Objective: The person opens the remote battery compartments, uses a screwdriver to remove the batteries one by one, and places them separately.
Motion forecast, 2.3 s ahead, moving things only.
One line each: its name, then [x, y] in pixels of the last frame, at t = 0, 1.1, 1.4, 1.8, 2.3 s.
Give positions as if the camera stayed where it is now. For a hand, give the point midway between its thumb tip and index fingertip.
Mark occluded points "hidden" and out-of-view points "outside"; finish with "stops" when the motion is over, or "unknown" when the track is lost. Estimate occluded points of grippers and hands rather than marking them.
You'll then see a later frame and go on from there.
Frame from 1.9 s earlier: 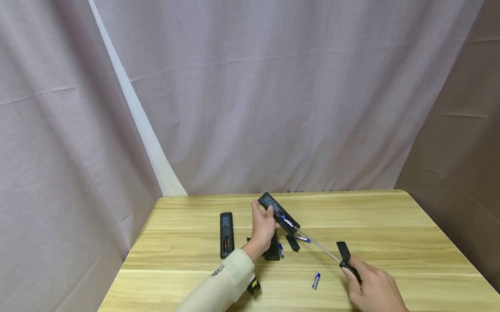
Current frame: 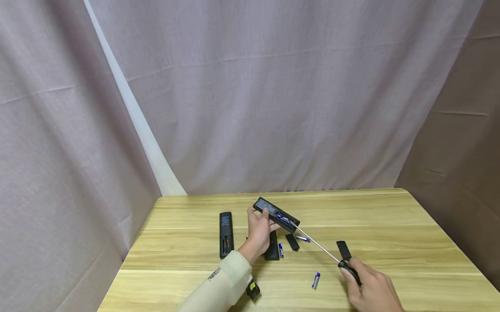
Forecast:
black remote control with open battery compartment: [277, 214] [282, 208] [285, 210] [289, 212] hidden
blue and silver battery: [284, 218] [290, 220] [292, 222] [296, 224] hidden
left hand: [272, 207] [282, 198] [285, 200] [291, 202] unknown

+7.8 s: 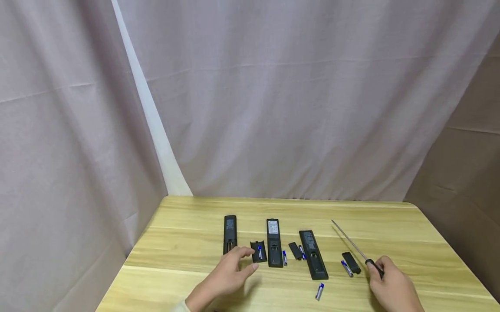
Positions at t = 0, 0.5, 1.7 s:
left hand: [264, 256] [258, 237] [254, 242]

